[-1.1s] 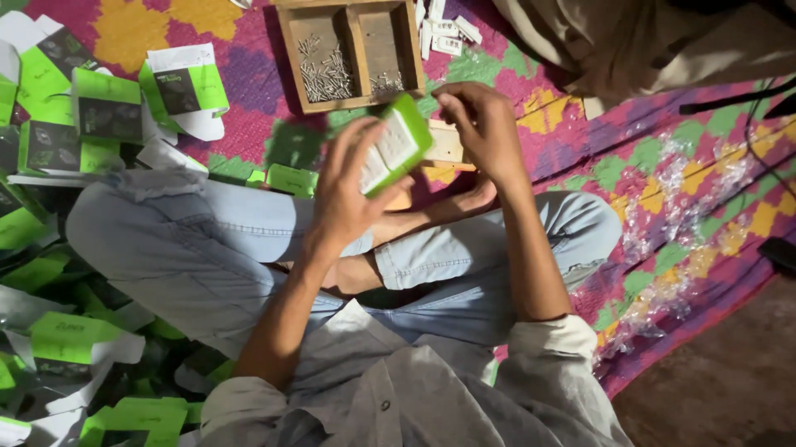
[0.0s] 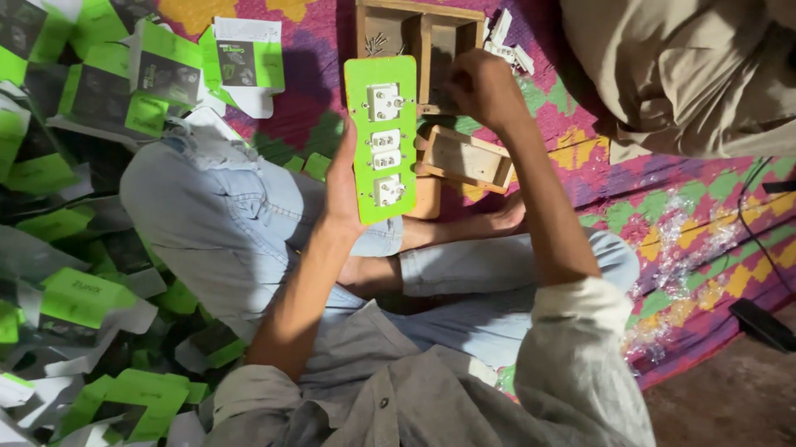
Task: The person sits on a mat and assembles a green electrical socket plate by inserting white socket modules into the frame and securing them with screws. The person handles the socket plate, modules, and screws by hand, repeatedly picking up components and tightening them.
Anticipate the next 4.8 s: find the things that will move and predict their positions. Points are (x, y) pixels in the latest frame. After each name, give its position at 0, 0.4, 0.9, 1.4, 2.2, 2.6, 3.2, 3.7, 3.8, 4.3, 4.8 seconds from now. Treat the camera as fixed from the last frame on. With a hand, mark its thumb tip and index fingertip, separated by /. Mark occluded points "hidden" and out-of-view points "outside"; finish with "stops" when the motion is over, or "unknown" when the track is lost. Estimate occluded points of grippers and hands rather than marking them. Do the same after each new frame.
green socket plate with white modules: (383, 139) (414, 160) (415, 170) stops
small metal screw: hidden (453, 133) (443, 140) (444, 141) (447, 146) (448, 147) (450, 149) hidden hidden hidden hidden
left hand: (346, 121)/(403, 112) (388, 136)/(432, 134) (390, 143)/(432, 154) (391, 144)/(432, 152) (395, 145)/(439, 152) (389, 142)/(437, 146) (395, 148)/(441, 156) (387, 143)/(433, 150) stops
right hand: (457, 87)/(457, 78) (466, 142)/(468, 130) (450, 151)/(448, 137) (450, 148)/(451, 137) (450, 150)/(459, 140) (446, 159)/(458, 147) (456, 151)/(461, 143) (446, 161)/(456, 148) (444, 165)/(455, 144) (441, 170)/(454, 155) (442, 172)/(457, 150)

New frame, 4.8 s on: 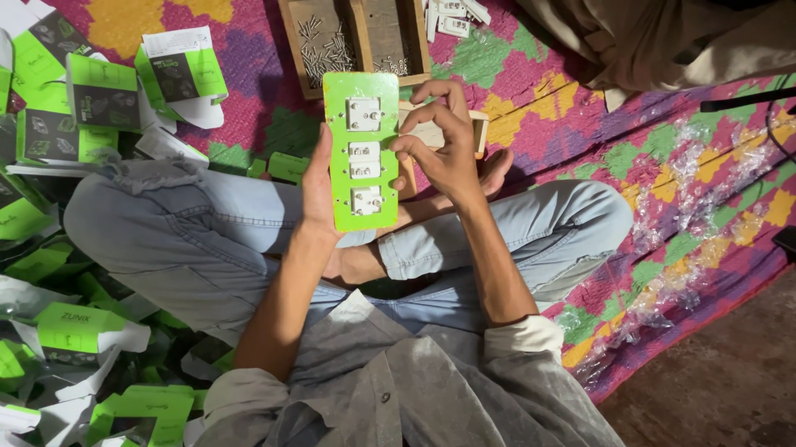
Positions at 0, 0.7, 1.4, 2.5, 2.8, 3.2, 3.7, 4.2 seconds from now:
green socket plate with white modules: (363, 151) (404, 149) (406, 169) (432, 133) (433, 133) (407, 161) outside outside
small wooden socket back box: (442, 130) (442, 130) (442, 130) (442, 130) (404, 162) (366, 224) (227, 117) (107, 25)
left hand: (318, 125)/(379, 119) (407, 186)/(402, 125) (376, 158)/(373, 161) (376, 146)/(351, 122) (393, 154)/(367, 125) (373, 164)/(389, 115) (161, 7)/outside (206, 2)/outside
right hand: (389, 145)/(398, 119) (428, 124)/(424, 101) (421, 211)/(446, 146) (438, 164)/(436, 103) (437, 160)/(442, 104) (423, 185)/(412, 125) (408, 184)/(412, 143) (403, 179)/(407, 143)

